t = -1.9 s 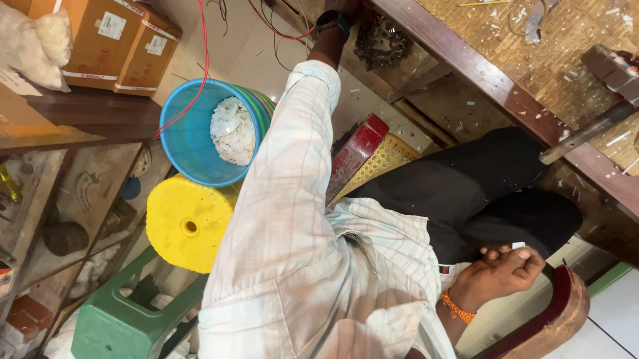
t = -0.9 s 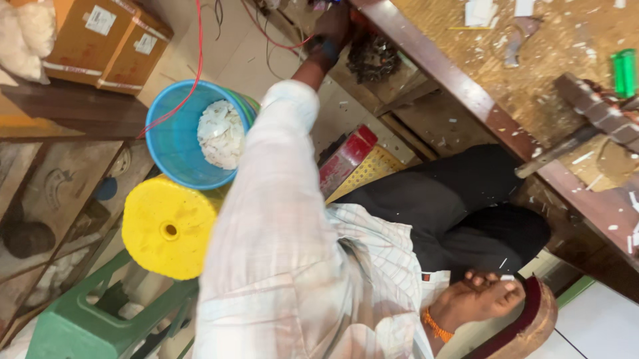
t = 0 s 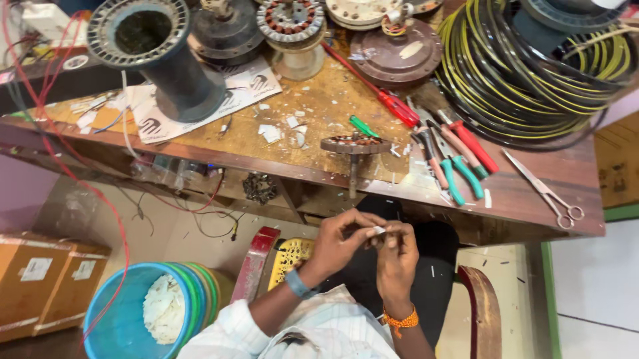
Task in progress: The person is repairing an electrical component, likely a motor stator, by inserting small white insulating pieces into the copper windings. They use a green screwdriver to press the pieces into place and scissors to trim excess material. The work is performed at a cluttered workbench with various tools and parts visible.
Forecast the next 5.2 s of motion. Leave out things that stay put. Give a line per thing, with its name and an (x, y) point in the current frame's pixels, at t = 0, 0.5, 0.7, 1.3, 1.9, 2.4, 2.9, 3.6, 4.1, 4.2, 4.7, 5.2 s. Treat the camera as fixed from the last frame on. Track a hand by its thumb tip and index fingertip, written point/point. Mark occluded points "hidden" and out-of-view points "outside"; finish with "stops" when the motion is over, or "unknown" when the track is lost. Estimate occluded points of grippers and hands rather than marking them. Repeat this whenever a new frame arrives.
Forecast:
motor stator with copper windings and shaft: (355, 146) (355, 146) (355, 146) (355, 146) (355, 146) (355, 146) (366, 135) (362, 127) (365, 133) (361, 138) (360, 142) (373, 134)
small folded white insulating piece: (377, 230) (380, 236) (376, 241) (360, 223) (352, 225) (365, 223) (417, 183) (368, 137) (370, 150) (369, 150) (363, 157) (383, 137)
left hand: (372, 230)/(374, 229) (367, 239)/(373, 233) (374, 238)/(372, 235) (353, 224)/(350, 222) (353, 231)/(351, 220) (362, 229)/(358, 220) (357, 139)/(377, 108) (360, 140)/(361, 96) (359, 141)/(375, 118) (355, 143)/(375, 120) (357, 148)/(351, 129) (367, 143)/(361, 104)
right hand: (387, 233)/(384, 231) (383, 238)/(386, 232) (380, 240)/(384, 237) (367, 223)/(366, 219) (355, 228)/(360, 225) (367, 227)/(369, 228) (422, 181)/(427, 178) (373, 137)/(376, 138) (379, 144)/(382, 148) (376, 147)/(381, 150) (368, 152)/(374, 154) (383, 135)/(390, 136)

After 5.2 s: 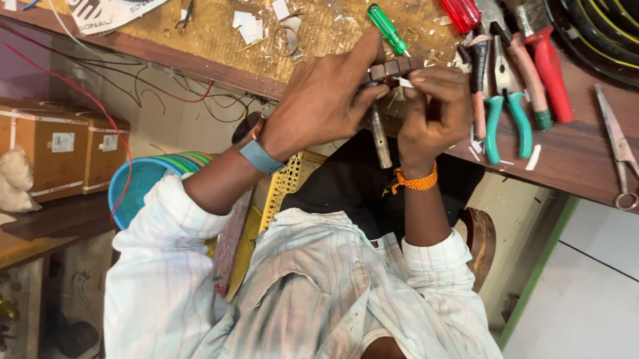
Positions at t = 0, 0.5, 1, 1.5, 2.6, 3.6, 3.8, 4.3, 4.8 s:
motor stator with copper windings and shaft: (394, 71) (383, 66) (386, 61) (389, 59) (365, 69) (334, 91) (336, 95) (337, 93) (356, 87)
small folded white insulating piece: (405, 83) (397, 78) (400, 75) (398, 73) (378, 76) (353, 106) (353, 110) hidden hidden
left hand: (380, 90)/(378, 23) (380, 87)/(376, 23) (387, 86)/(387, 35) (389, 80)/(389, 42) (374, 91)/(389, 25) (354, 109)/(332, 77) (353, 113)/(334, 85) (347, 114)/(334, 85) (368, 125)/(360, 98)
right hand: (406, 79)/(417, 82) (411, 76)/(407, 76) (410, 76)/(413, 78) (407, 72)/(407, 74) (384, 80)/(376, 77) (359, 104)/(367, 76) (353, 105)/(364, 82) (360, 115)/(364, 89) (377, 116)/(389, 100)

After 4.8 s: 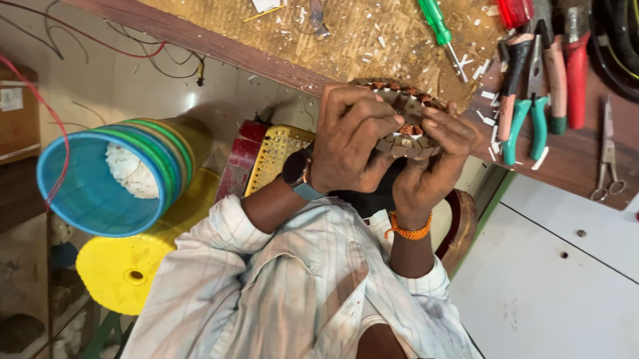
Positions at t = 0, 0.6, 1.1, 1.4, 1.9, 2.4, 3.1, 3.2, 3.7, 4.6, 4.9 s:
motor stator with copper windings and shaft: (404, 118) (416, 111) (421, 105) (421, 113) (419, 111) (409, 122) (396, 95) (398, 93) (392, 93) (385, 96) (374, 124)
green screwdriver: (438, 28) (421, 22) (546, 159) (501, 189) (476, 218) (565, 178) (559, 140) (507, 163) (474, 147) (422, 122) (432, 161)
left hand: (399, 148)/(396, 118) (392, 122)/(409, 87) (397, 115)/(412, 80) (402, 123)/(418, 89) (404, 121)/(406, 93) (400, 138)/(400, 105) (396, 116)/(389, 73) (392, 113)/(386, 70) (383, 110)/(382, 67) (391, 106)/(389, 57) (380, 130)/(387, 87)
right hand: (419, 148)/(427, 122) (427, 34)/(445, 6) (522, 148)/outside (486, 138)/(606, 168) (444, 169)/(534, 179) (556, 167)/outside (544, 168)/(566, 119) (501, 164)/(521, 138) (421, 128)/(428, 106) (419, 116)/(423, 83) (413, 144)/(431, 111)

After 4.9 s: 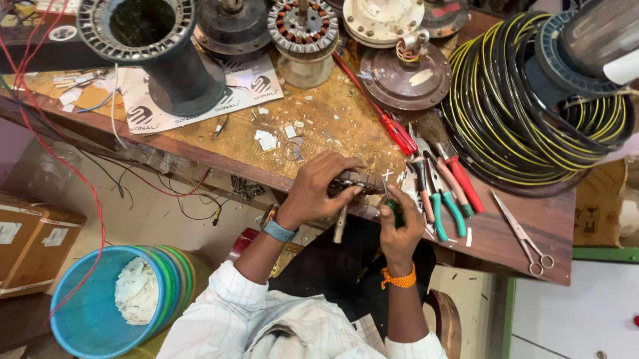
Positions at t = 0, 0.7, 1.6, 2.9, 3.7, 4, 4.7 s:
motor stator with copper windings and shaft: (354, 186) (361, 190) (356, 186) (371, 201) (385, 183) (386, 177) (389, 182)
green screwdriver: (391, 204) (372, 202) (366, 197) (459, 234) (462, 297) (486, 283) (464, 243)
left hand: (359, 191)/(359, 165) (359, 195)/(358, 177) (353, 193)/(352, 177) (357, 212)/(363, 196) (376, 201)/(379, 174) (367, 196)/(380, 172) (367, 191)/(383, 178)
right hand: (382, 206)/(390, 188) (379, 212)/(380, 199) (373, 212)/(375, 199) (469, 226)/(459, 213) (460, 304)/(446, 294) (467, 266)/(522, 278) (447, 232)/(518, 241)

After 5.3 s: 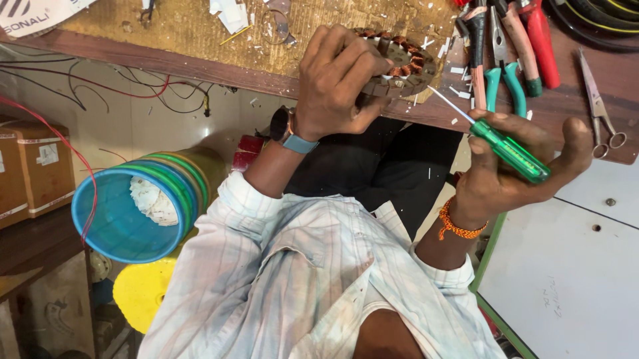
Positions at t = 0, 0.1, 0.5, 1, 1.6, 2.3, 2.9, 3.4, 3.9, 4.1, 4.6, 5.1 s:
motor stator with copper windings and shaft: (397, 65) (398, 64) (398, 60) (395, 61) (391, 63) (395, 59) (351, 13) (366, 34) (360, 29) (359, 31) (349, 26) (353, 29)
green screwdriver: (497, 142) (492, 143) (474, 132) (443, 134) (417, 119) (569, 129) (569, 149) (458, 71) (420, 13) (413, 40) (430, 78) (473, 63)
left hand: (387, 94)/(382, 66) (386, 94)/(381, 67) (383, 94)/(380, 64) (382, 94)/(378, 64) (385, 95)/(377, 56) (372, 82)/(384, 58) (346, 20)/outside (357, 27)/outside (355, 32)/outside (358, 33)/outside (357, 34)/outside (349, 46)/outside
right hand: (470, 130)/(572, 125) (464, 128)/(569, 122) (451, 113)/(522, 102) (432, 114)/(465, 110) (416, 95)/(436, 89) (542, 117)/(593, 108) (550, 129)/(578, 100) (431, 31)/outside outside (399, 15)/outside (420, 38)/outside (450, 40)/outside

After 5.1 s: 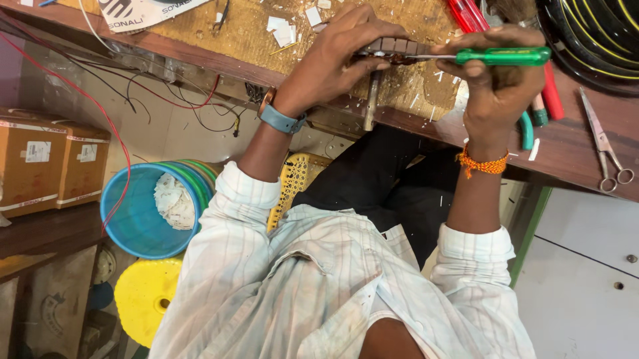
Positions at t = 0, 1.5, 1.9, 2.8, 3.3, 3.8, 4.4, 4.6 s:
motor stator with copper windings and shaft: (391, 50) (409, 52) (414, 55) (375, 53) stops
green screwdriver: (487, 57) (429, 58) stops
steel scissors: (602, 143) (602, 143) (602, 143) (602, 143) (602, 143) (629, 166) (610, 144) (602, 158)
right hand: (470, 62)/(494, 30) (415, 68)/(423, 31) (411, 75)/(412, 34) (462, 61)/(467, 36) (596, 145)/(572, 138) (623, 201)/(625, 197) (612, 197)/(616, 192) (588, 210)/(609, 201)

